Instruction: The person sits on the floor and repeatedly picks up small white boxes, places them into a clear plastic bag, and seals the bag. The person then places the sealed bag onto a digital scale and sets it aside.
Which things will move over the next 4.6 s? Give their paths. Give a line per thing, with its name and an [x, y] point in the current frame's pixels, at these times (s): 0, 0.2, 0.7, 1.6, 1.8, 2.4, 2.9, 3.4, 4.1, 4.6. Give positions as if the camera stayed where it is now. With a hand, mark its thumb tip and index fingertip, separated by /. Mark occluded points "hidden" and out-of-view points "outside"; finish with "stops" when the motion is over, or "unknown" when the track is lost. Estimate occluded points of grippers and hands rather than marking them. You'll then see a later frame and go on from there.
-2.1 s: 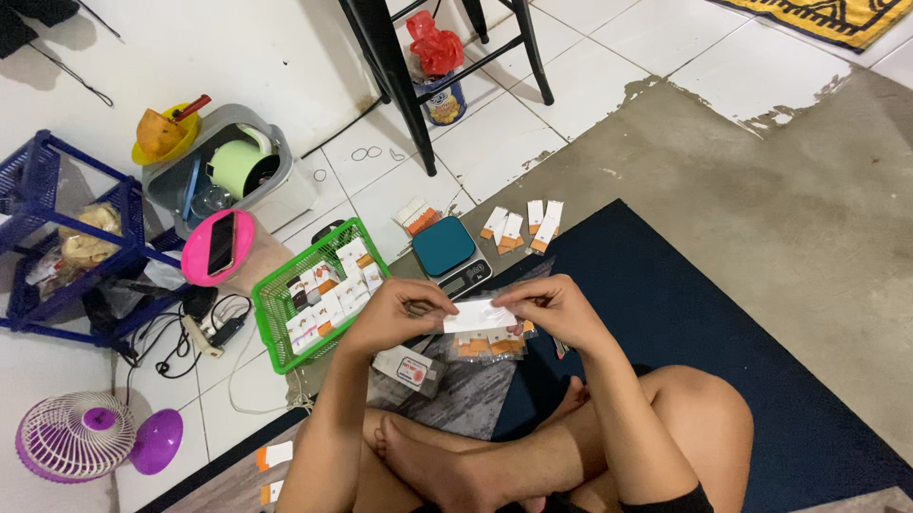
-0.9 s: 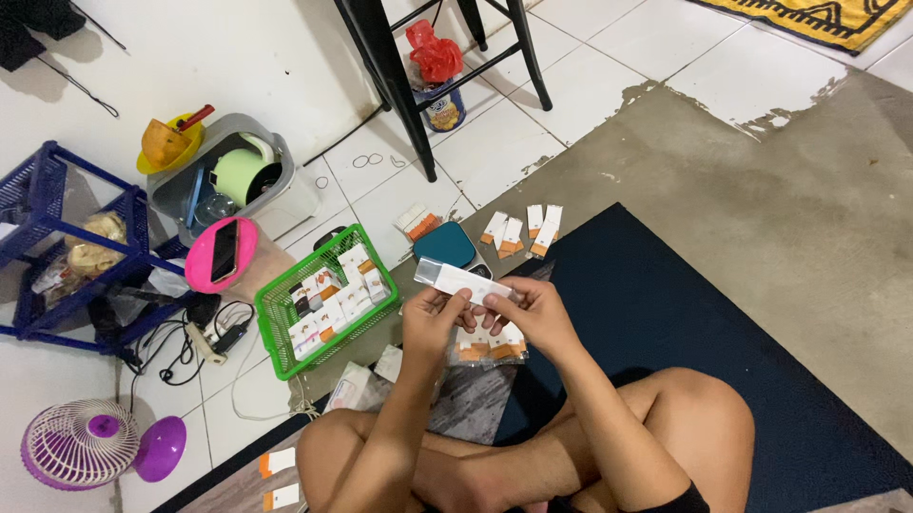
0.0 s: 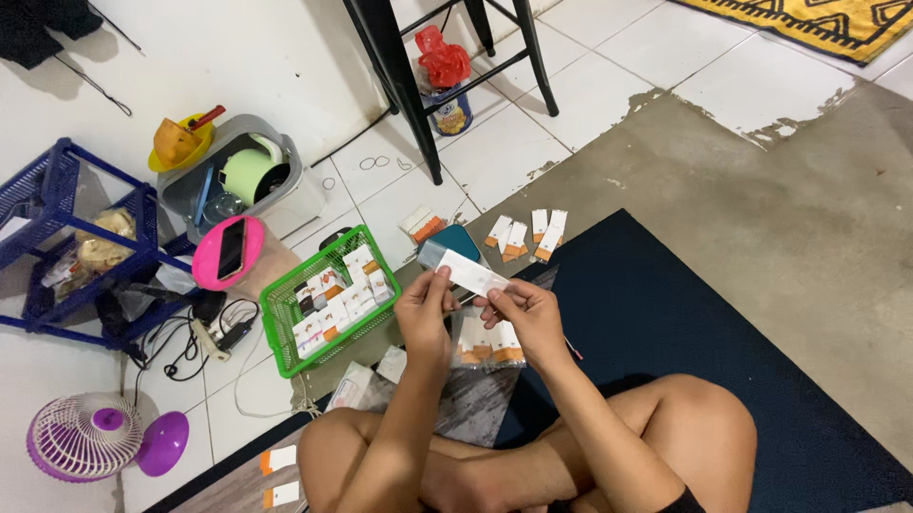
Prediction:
white and orange card packet in clear plastic sleeve: [469, 274] [471, 275] [490, 319] [499, 323] [500, 314] [502, 307] [499, 309] [499, 311] [470, 305] [486, 320]
small metal stapler with pink tips: [573, 349] [573, 349] [573, 349] [573, 349] [573, 349] [573, 349] [573, 349] [573, 349] [557, 341] [544, 290]
left hand: [445, 271]/[446, 273] [439, 270]/[441, 268] [492, 298]/[488, 288] [490, 294]/[492, 302] [475, 286]/[472, 276] [508, 295]/[509, 292] [499, 288]/[497, 286] [497, 291]/[495, 292] [470, 289]/[467, 285] [483, 308]/[481, 308]
right hand: [489, 292]/[484, 291] [490, 294]/[485, 291] [492, 298]/[492, 288] [504, 296]/[504, 285] [505, 290]/[514, 279] [511, 284]/[523, 277] [508, 282]/[504, 276] [514, 278]/[508, 290] [552, 353]/[572, 321] [572, 250]/[547, 273]

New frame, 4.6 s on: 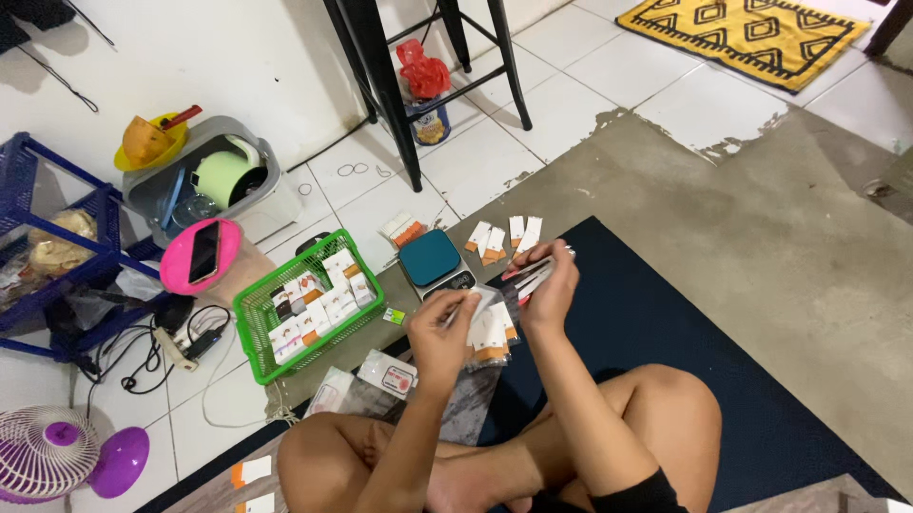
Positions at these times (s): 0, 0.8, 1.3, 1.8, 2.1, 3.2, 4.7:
white and orange card packet in clear plastic sleeve: [481, 304] [488, 309] [502, 311] [505, 306] [506, 253] [513, 239] [513, 239]
small metal stapler with pink tips: [536, 274] [531, 284] [543, 286] [604, 268] [588, 276] [534, 345] [538, 353]
left hand: [477, 294]/[475, 293] [499, 300]/[499, 298] [509, 318]/[501, 300] [496, 321]/[500, 314] [503, 264]/[494, 255] [490, 338]/[468, 325] [475, 307]/[467, 305]
right hand: [558, 240]/[535, 262] [552, 249]/[531, 276] [560, 251]/[543, 283] [620, 236]/[605, 259] [597, 243]/[588, 261] [530, 337]/[536, 320] [489, 324]/[488, 308]

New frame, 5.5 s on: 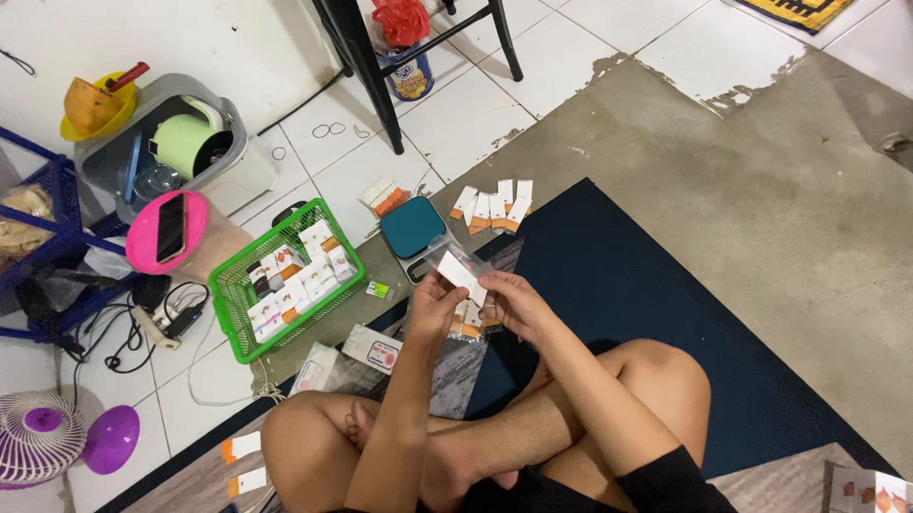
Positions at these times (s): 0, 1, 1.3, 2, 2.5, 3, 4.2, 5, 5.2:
white and orange card packet in clear plastic sleeve: [461, 276] [463, 271] [466, 272] [473, 275] [472, 275] [473, 282] [476, 281] stops
left hand: [471, 291]/[453, 263] [440, 266]/[433, 259] [437, 266]/[434, 260] [449, 273]/[449, 269] [450, 276]/[449, 275] [466, 281]/[464, 277] [463, 276]/[461, 271] [460, 288]/[463, 283] [463, 294]/[467, 285]
right hand: [478, 280]/[477, 285] [480, 274]/[478, 273] [483, 272]/[482, 273] [489, 268]/[487, 266] [486, 270]/[482, 263] [483, 275]/[483, 270] [489, 271]/[482, 261] [502, 286]/[486, 281] [501, 286]/[487, 279]

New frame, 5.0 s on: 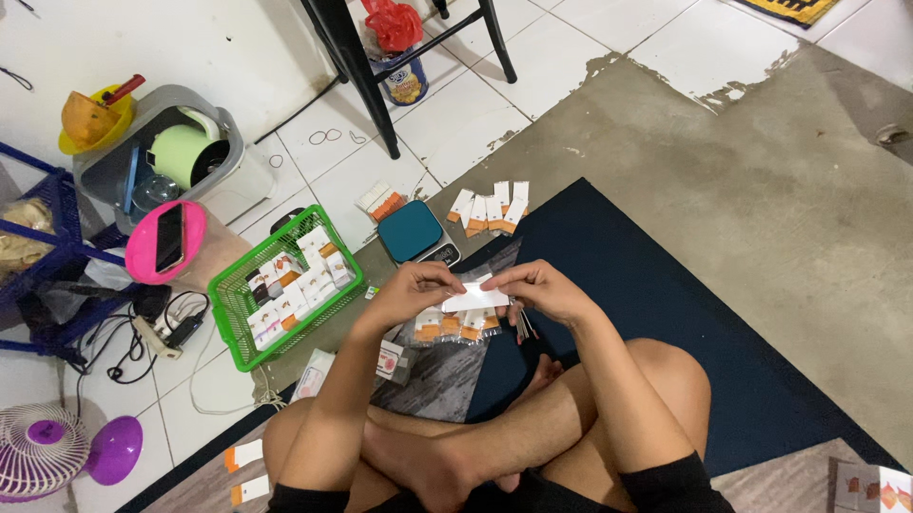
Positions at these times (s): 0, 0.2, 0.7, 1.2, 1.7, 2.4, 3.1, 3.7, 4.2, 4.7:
white and orange card packet in clear plastic sleeve: [474, 298] [476, 294] [466, 267] [459, 263] [463, 255] [481, 303] [480, 306] [486, 310] [482, 298] [478, 296]
left hand: [458, 294]/[462, 289] [461, 300]/[466, 291] [469, 270]/[463, 281] [469, 262]/[466, 273] [436, 251]/[440, 250] [480, 289]/[478, 279] [473, 283]/[473, 275] [474, 280]/[476, 283] [456, 275]/[463, 266] [485, 281]/[476, 271]
right hand: [500, 291]/[485, 286] [500, 291]/[485, 284] [480, 277]/[481, 251] [475, 276]/[471, 273] [477, 275]/[473, 267] [509, 246]/[507, 243] [487, 281]/[482, 269] [489, 276]/[487, 280] [485, 276]/[493, 261] [487, 273]/[493, 260]

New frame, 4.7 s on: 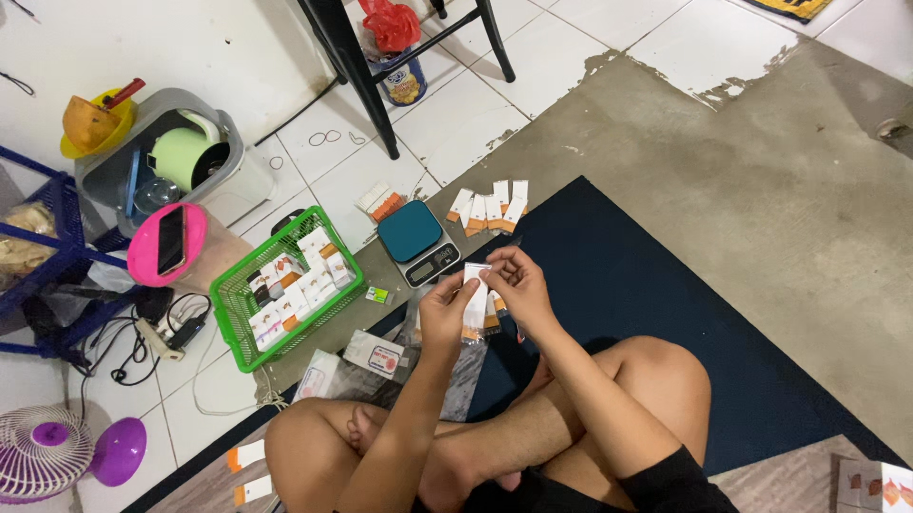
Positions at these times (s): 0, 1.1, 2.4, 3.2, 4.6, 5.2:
white and orange card packet in clear plastic sleeve: [475, 295] [469, 287] [478, 294] [471, 237] [471, 214] [471, 214]
white and orange card packet in clear plastic sleeve: hidden hidden hidden hidden [447, 302] [445, 274]
small metal stapler with pink tips: [519, 333] [520, 262] [522, 262] [548, 252] [518, 305] hidden
left hand: [481, 280]/[473, 270] [467, 281]/[462, 278] [496, 289]/[494, 286] [468, 248]/[469, 235] [471, 322]/[460, 311] [445, 272]/[437, 263]
right hand: [483, 273]/[490, 259] [517, 226]/[508, 252] [538, 227]/[526, 255] [559, 225]/[549, 246] [512, 307]/[530, 289] [468, 282]/[467, 278]

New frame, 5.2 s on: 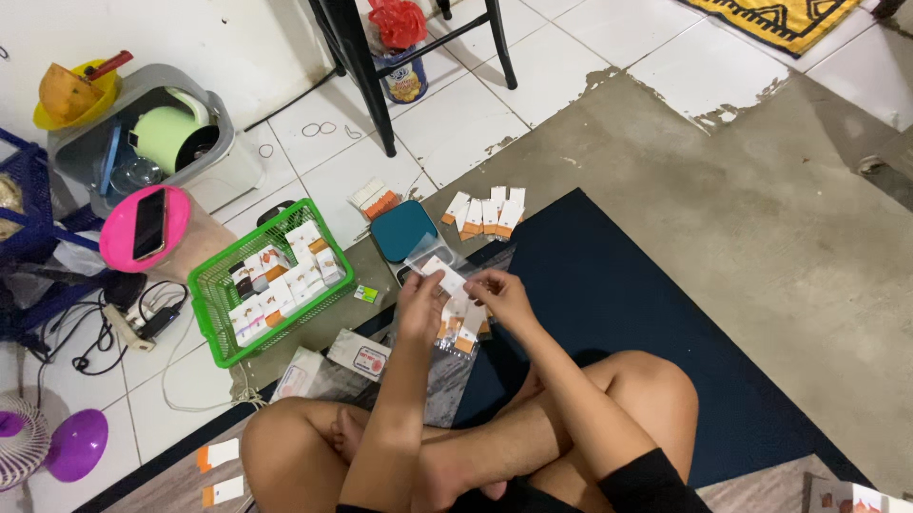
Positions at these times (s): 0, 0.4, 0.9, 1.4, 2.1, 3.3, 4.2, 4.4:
white and orange card packet in clear plastic sleeve: [444, 275] [452, 274] [460, 278] [462, 280] [470, 275] [466, 280] [464, 297] [470, 302]
left hand: [444, 273]/[436, 263] [460, 270]/[453, 268] [463, 267]/[458, 263] [451, 267]/[448, 262] [446, 269]/[443, 269] [448, 274]/[446, 267] [449, 293]/[453, 282] [451, 302]/[460, 295]
right hand: [467, 284]/[466, 280] [475, 278]/[475, 278] [479, 275]/[476, 272] [479, 274]/[477, 270] [483, 271]/[483, 267] [494, 263]/[480, 260] [496, 294]/[482, 292] [499, 298]/[485, 298]

